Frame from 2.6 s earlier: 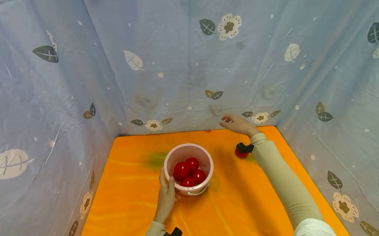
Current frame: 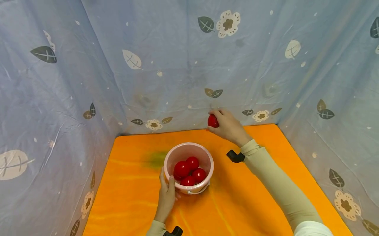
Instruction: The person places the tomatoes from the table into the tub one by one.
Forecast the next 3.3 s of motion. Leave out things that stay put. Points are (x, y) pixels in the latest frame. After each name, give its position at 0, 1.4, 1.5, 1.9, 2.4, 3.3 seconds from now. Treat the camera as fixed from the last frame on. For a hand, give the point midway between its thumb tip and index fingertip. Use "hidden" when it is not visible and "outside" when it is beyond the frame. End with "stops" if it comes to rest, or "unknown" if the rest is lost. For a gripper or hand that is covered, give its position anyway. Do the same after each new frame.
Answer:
red tomato: (214, 121) (185, 160) (186, 163) hidden hidden hidden
right hand: (209, 121) (185, 164) (188, 167) (192, 173) (189, 170) (189, 170)

